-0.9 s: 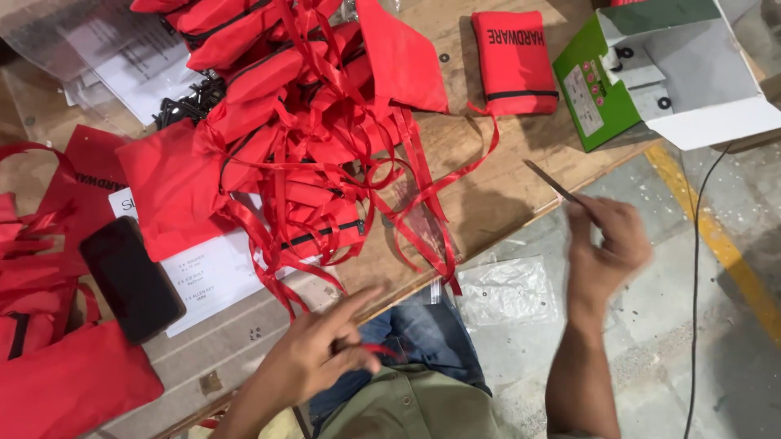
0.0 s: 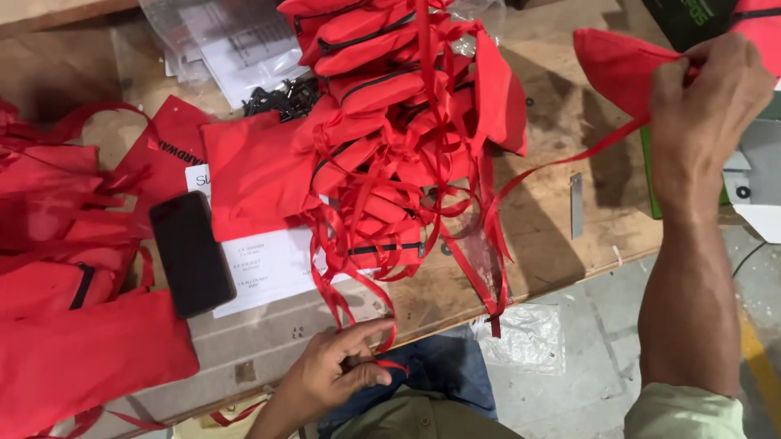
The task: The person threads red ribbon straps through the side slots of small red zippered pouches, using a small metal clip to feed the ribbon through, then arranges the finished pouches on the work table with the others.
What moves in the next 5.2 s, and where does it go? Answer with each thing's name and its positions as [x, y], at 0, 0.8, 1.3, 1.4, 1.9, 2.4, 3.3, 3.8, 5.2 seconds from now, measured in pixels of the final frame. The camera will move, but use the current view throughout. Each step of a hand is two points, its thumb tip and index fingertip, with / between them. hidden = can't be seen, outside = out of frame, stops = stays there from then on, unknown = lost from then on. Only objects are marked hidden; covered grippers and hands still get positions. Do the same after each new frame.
red zippered pouch: [635, 73] [543, 99] stops
red zippered pouch: [759, 27] outside [750, 140] [592, 207] [536, 209] stops
red ribbon strap: [390, 365] [417, 339] [433, 324] [459, 318] [502, 291] [502, 315] [474, 326] [466, 342] hidden
left hand: [389, 379]/[391, 324] [388, 312]/[392, 305] [418, 315]/[430, 312] [450, 317]/[454, 315] [500, 298]/[499, 300] [495, 315]/[482, 296] [476, 299]/[476, 293] [473, 323]/[483, 306] [486, 318]/[459, 324]
right hand: [672, 90]/[675, 84] outside outside [635, 191]/[598, 165] [539, 291]/[531, 275] [508, 313]/[499, 315] [489, 309]/[485, 300] [489, 322]/[483, 315] [483, 331]/[486, 319]

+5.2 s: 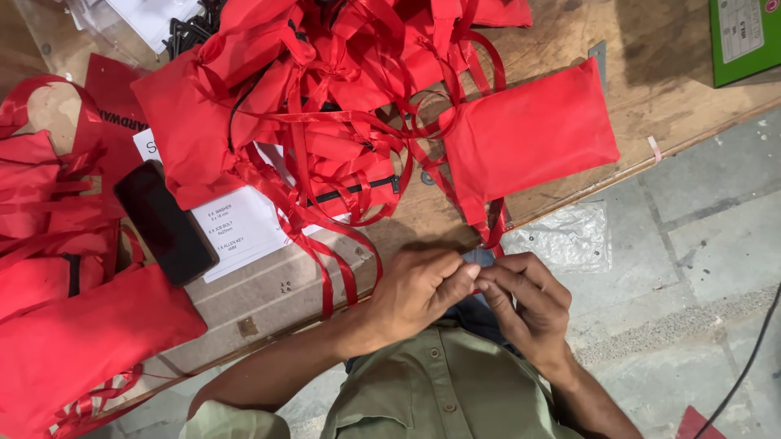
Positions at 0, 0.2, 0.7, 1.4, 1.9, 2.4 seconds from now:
red zippered pouch: [531, 132] [531, 132] [542, 132] [518, 136] stops
red ribbon strap: hidden [450, 298] [468, 281] [459, 253] stops
left hand: [478, 274]/[451, 280] [472, 228]/[460, 195] [488, 223]/[486, 186] [470, 228]/[463, 182] [458, 218]/[467, 193] [461, 218]/[469, 189]
right hand: [481, 283]/[483, 270] [493, 272]/[492, 263] [530, 239]/[527, 231] [504, 218]/[499, 208] [514, 216]/[507, 204] [519, 216]/[513, 203]

